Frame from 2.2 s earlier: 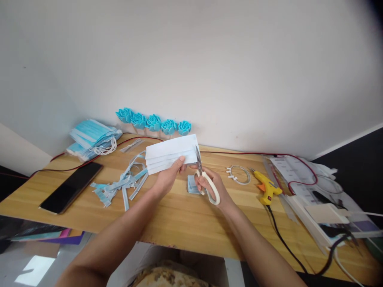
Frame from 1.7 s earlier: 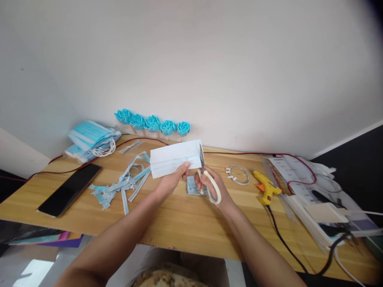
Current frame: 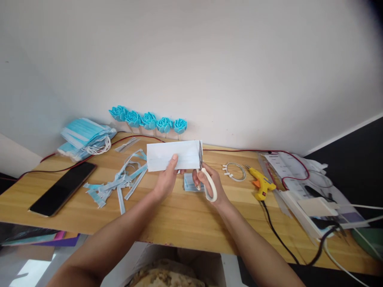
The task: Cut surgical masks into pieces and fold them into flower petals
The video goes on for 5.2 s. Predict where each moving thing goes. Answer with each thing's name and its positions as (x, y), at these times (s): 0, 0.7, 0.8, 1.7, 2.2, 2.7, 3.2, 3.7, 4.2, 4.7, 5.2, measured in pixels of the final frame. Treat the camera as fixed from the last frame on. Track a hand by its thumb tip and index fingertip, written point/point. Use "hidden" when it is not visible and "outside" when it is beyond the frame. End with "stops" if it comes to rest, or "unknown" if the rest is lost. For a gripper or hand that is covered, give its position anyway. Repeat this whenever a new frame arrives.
light blue pleated surgical mask: hidden (173, 155) (173, 155) (176, 156) (176, 156) (175, 157) (175, 156) (173, 154) (164, 149) (160, 149) (155, 145)
white-handled scissors: (205, 173) (205, 172) (205, 172) (206, 172) (207, 172) (206, 172) (206, 171) (204, 171) (196, 174) (194, 176) (193, 176)
right hand: (197, 171)/(196, 177) (197, 172)/(196, 179) (197, 172)/(196, 179) (201, 173)/(195, 175) (199, 171)/(198, 179) (199, 171)/(199, 180) (198, 170)/(199, 179) (196, 170)/(197, 177) (188, 173)/(184, 169) (187, 175)/(182, 170) (186, 178)/(180, 172)

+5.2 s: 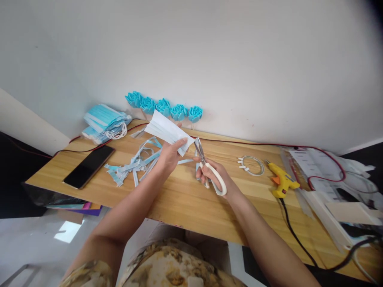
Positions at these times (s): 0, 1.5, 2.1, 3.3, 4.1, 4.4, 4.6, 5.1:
light blue pleated surgical mask: (169, 132) (201, 136) (199, 138) (201, 140) (207, 138) (205, 142) (204, 141) (201, 143)
white-handled scissors: (206, 165) (231, 153) (226, 155) (225, 156) (231, 154) (231, 154) (232, 153) (228, 155)
left hand: (189, 138)/(182, 124) (208, 159)/(202, 157) (209, 157)/(208, 151) (211, 163)/(208, 156) (211, 161)/(209, 146) (210, 163)/(203, 163) (209, 163)/(202, 162) (211, 163)/(207, 160)
right hand: (200, 166)/(193, 161) (216, 155)/(221, 148) (210, 160)/(214, 149) (211, 161)/(213, 152) (215, 157)/(219, 149) (217, 155)/(218, 149) (219, 155)/(218, 149) (212, 159)/(215, 150)

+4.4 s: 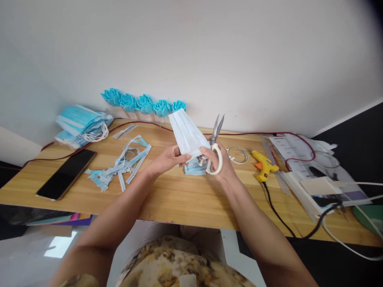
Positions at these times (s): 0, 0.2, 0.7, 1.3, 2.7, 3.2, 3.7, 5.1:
light blue pleated surgical mask: (189, 136) (188, 135) (185, 137) (184, 139) (192, 147) (192, 147) (192, 150) (191, 156)
white-handled scissors: (214, 145) (216, 144) (212, 147) (210, 147) (223, 142) stops
left hand: (194, 156)/(189, 157) (194, 156)/(188, 156) (196, 155)/(192, 154) (185, 143)/(188, 138) (180, 137)/(183, 142) (180, 138)/(182, 141) (183, 139)/(182, 144) (180, 138)/(182, 149)
right hand: (201, 148)/(202, 142) (203, 147)/(203, 141) (197, 152)/(200, 143) (195, 153)/(199, 144) (210, 143)/(213, 137) (209, 144)/(210, 138) stops

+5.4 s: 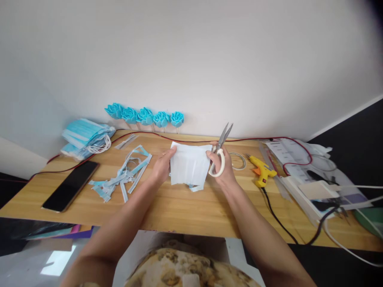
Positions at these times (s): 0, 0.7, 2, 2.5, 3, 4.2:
light blue pleated surgical mask: (190, 164) (189, 158) (190, 152) (189, 148) (187, 151) (185, 151)

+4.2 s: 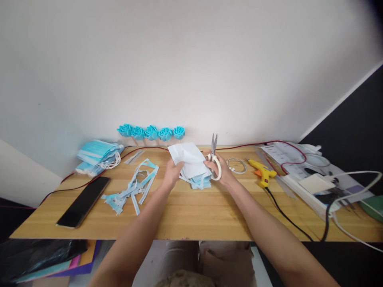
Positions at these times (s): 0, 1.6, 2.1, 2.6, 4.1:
light blue pleated surgical mask: (189, 159) (197, 158) (197, 160) (196, 161) (198, 166)
right hand: (204, 162)/(204, 153) (206, 161)/(206, 152) (207, 161)/(206, 152) (206, 163)/(204, 153) (220, 163)/(217, 157)

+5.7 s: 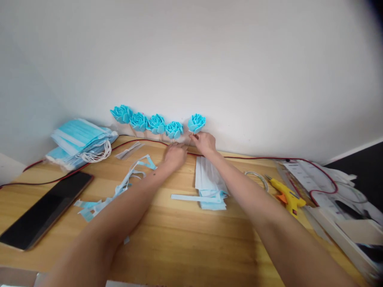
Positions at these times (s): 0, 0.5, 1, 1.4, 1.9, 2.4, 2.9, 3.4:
blue handmade rose: (174, 130) (174, 130) (174, 130) (173, 130) (179, 121) (175, 123) (178, 123) (181, 120)
left hand: (185, 151)/(187, 151) (185, 152)/(186, 154) (180, 150)/(180, 155) (176, 139)/(172, 145) (180, 131)/(177, 136) (177, 134)/(173, 139) (178, 134)/(177, 137) (179, 132)/(177, 134)

